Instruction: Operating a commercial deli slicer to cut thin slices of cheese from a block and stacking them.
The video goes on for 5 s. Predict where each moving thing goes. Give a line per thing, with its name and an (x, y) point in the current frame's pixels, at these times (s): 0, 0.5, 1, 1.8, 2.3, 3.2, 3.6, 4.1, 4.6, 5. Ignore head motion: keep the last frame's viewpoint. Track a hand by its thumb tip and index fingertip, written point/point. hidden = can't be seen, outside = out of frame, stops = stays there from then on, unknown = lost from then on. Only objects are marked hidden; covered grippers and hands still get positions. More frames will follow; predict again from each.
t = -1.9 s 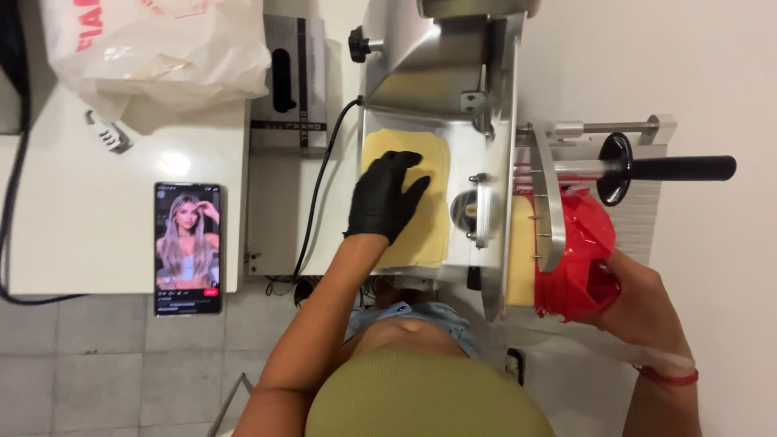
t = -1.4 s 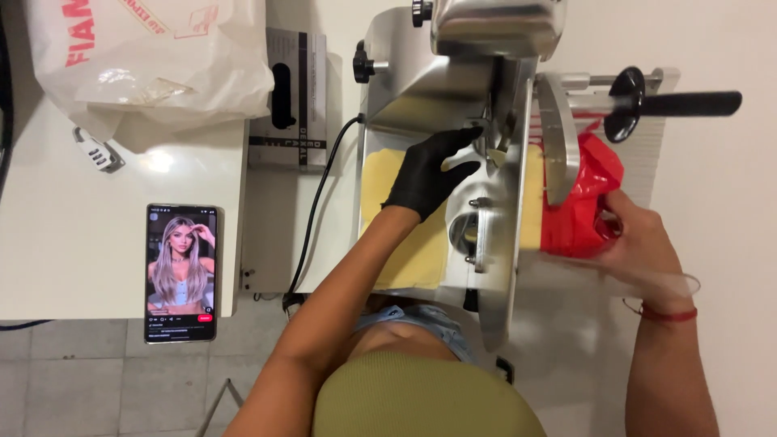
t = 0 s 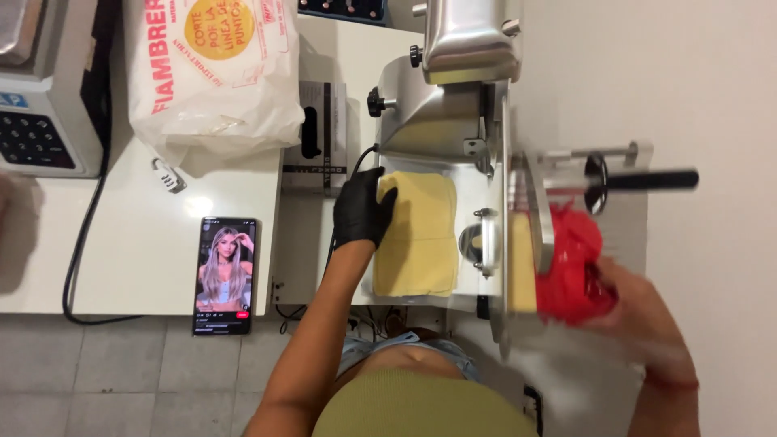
cheese block in red wrapper: (559, 263) (562, 221) (561, 148) (558, 180) (566, 262) (562, 109) (558, 166) (562, 283) (561, 192) (556, 146)
slicer carriage with black handle: (586, 198) (587, 153) (585, 80) (586, 112) (594, 196) (584, 45) (585, 98) (590, 220) (587, 121) (583, 78)
cheese slice: hidden hidden (468, 159) (422, 264) stops
cheese slice: hidden hidden hidden hidden hidden (432, 170) (434, 203) (408, 199) stops
cheese slice: hidden hidden hidden hidden hidden hidden hidden hidden (486, 162) (464, 165)
left hand: (393, 188)/(382, 169) (472, 183)/(472, 156) (464, 164)/(461, 147) (389, 251)/(373, 246) (449, 218)/(447, 195) (435, 169)/(431, 165) (429, 179)/(419, 168) (410, 178)/(406, 163) (481, 170)/(477, 133) (461, 165)/(461, 154)
right hand: (562, 324)/(571, 273) (572, 264)/(581, 241) (551, 203)/(565, 154) (556, 240)/(567, 180) (567, 308)/(571, 262) (542, 162)/(562, 114) (557, 226)/(569, 161) (566, 338)/(575, 290) (553, 246)/(575, 205) (552, 201)/(559, 154)

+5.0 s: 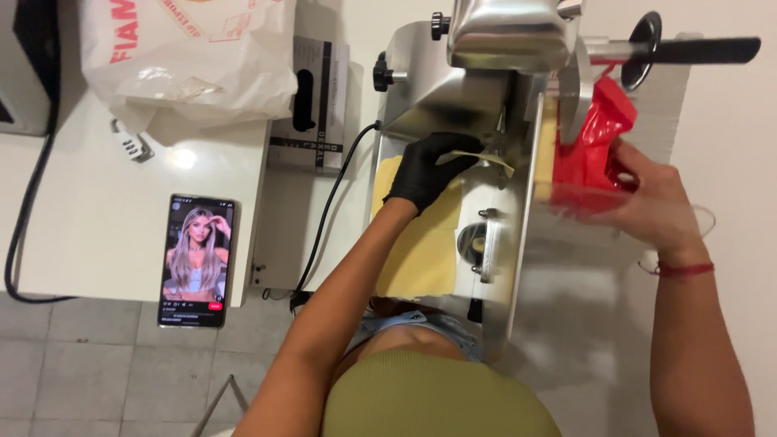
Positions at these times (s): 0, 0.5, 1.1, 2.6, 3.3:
cheese block in red wrapper: (583, 148) (587, 142) (570, 304) (566, 290) (566, 290)
slicer carriage with black handle: (628, 73) (630, 58) (610, 225) (603, 214) (603, 214)
cheese slice: (478, 159) (433, 262) (418, 260) hidden hidden
left hand: (476, 159)/(478, 146) (456, 235)/(452, 225) (385, 245)/(378, 219) (392, 152)/(376, 152) (401, 156)/(394, 159)
right hand: (573, 213)/(588, 160) (576, 220)/(602, 137) (562, 371)/(592, 295) (422, 307)/(424, 298) (434, 308)/(414, 309)

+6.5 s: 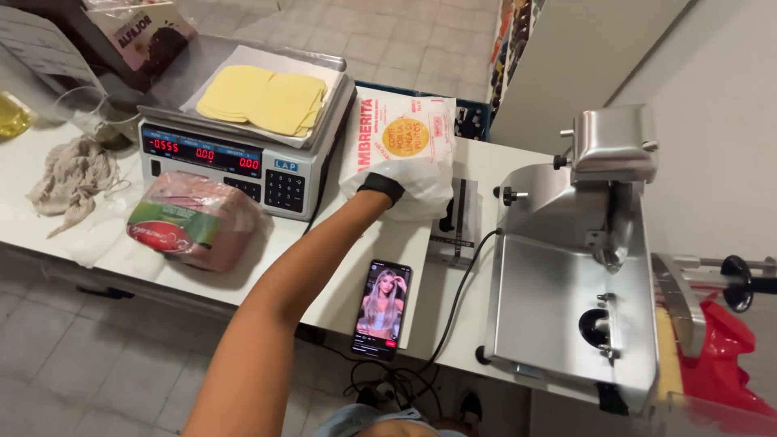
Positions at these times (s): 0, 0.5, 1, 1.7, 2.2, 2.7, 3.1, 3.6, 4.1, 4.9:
clear plastic sheet: hidden hidden hidden (427, 243) (515, 370) (540, 321) (543, 321) (546, 319) (536, 318) (543, 311)
left hand: (397, 206)/(404, 187) (386, 236)/(391, 221) (409, 213)/(412, 197) (440, 280)/(434, 278) (516, 330)/(522, 335) (536, 268)/(558, 278) (564, 281)/(581, 287) (593, 264)/(595, 258) (562, 337)/(565, 292) (557, 305)/(563, 289)

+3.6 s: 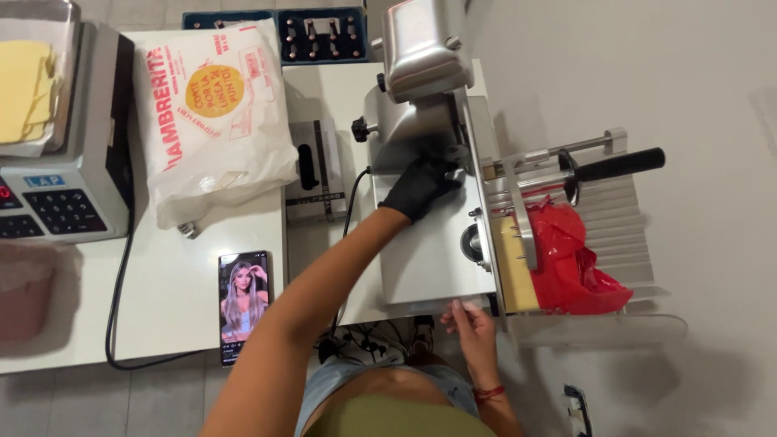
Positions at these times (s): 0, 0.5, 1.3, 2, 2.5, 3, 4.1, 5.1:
cheese block in red wrapper: (559, 261) (559, 261) (559, 261) (545, 220) (501, 176) (472, 147) (513, 131) (531, 179)
slicer carriage with black handle: (561, 193) (561, 193) (561, 193) (564, 160) (521, 123) (501, 95) (533, 68) (550, 119)
cheese slice: hidden hidden hidden hidden hidden (467, 160) (397, 202) (397, 202)
left hand: (457, 181)/(459, 173) (447, 260)/(443, 213) (420, 242)/(423, 223) (442, 220)/(439, 200) (467, 190)/(458, 157) (475, 169)/(465, 146) (391, 208)/(369, 187) (471, 188)/(457, 154)
right hand: (455, 304)/(446, 308) (416, 316)/(432, 315) (709, 331)/(709, 310) (586, 287)/(573, 267) (524, 251)/(512, 217) (496, 205)/(492, 146) (532, 171)/(522, 128) (549, 246)/(541, 193)

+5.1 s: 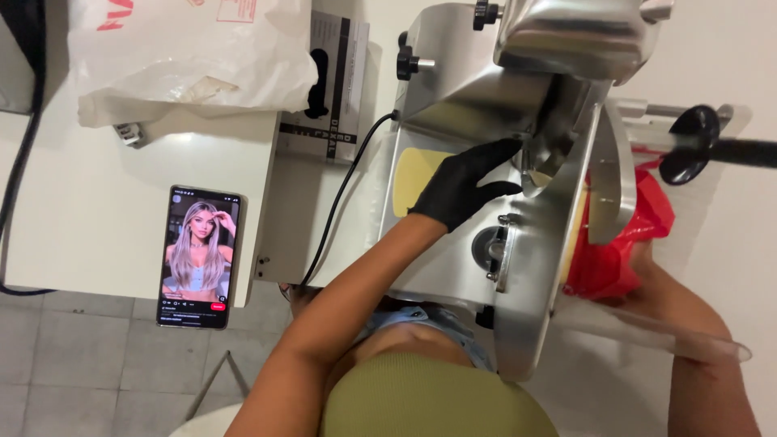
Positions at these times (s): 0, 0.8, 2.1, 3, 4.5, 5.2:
cheese block in red wrapper: (614, 237) (639, 122) (612, 237) (636, 119) (617, 189) (619, 168)
slicer carriage with black handle: (673, 165) (701, 36) (668, 165) (698, 32) (678, 115) (684, 87)
cheese slice: (537, 180) (494, 159) (425, 257) (425, 257) (425, 257) hidden
cheese slice: hidden hidden hidden (464, 167) (422, 171) (422, 171)
cheese slice: hidden hidden hidden hidden (530, 158) (457, 249)
left hand: (514, 193)/(514, 144) (478, 164)/(473, 154) (496, 182)/(501, 144) (478, 168)/(472, 147) (520, 163)/(523, 123) (471, 232)/(469, 216)
right hand: (581, 298)/(590, 227) (599, 192)/(592, 177) (586, 304)/(592, 257) (599, 193)/(585, 181) (623, 255)/(590, 179) (590, 240)/(583, 188)

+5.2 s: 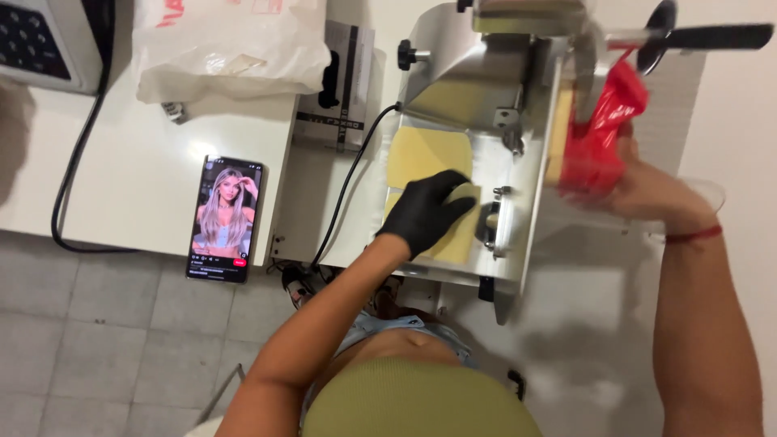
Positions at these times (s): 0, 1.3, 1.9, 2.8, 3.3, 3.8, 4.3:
cheese block in red wrapper: (595, 131) (561, 246) (597, 189) (612, 88) (586, 188) (589, 228) (607, 158)
slicer carriage with black handle: (643, 58) (616, 185) (646, 117) (650, 17) (640, 115) (640, 161) (655, 83)
cheese slice: (456, 212) (433, 225) (433, 225) hidden hidden hidden hidden
cheese slice: hidden hidden (525, 136) (453, 184) (435, 229) stops
left hand: (468, 198)/(467, 187) (494, 320)/(475, 298) (496, 164)/(493, 122) (471, 173)/(469, 168) (396, 198)/(386, 176) (475, 180)/(480, 160) (510, 135)/(513, 109)
right hand: (578, 203)/(568, 157) (570, 312)/(566, 295) (576, 242)/(585, 185) (585, 161)/(576, 154) (582, 255)/(560, 218) (584, 293)/(577, 285) (578, 213)/(575, 159)

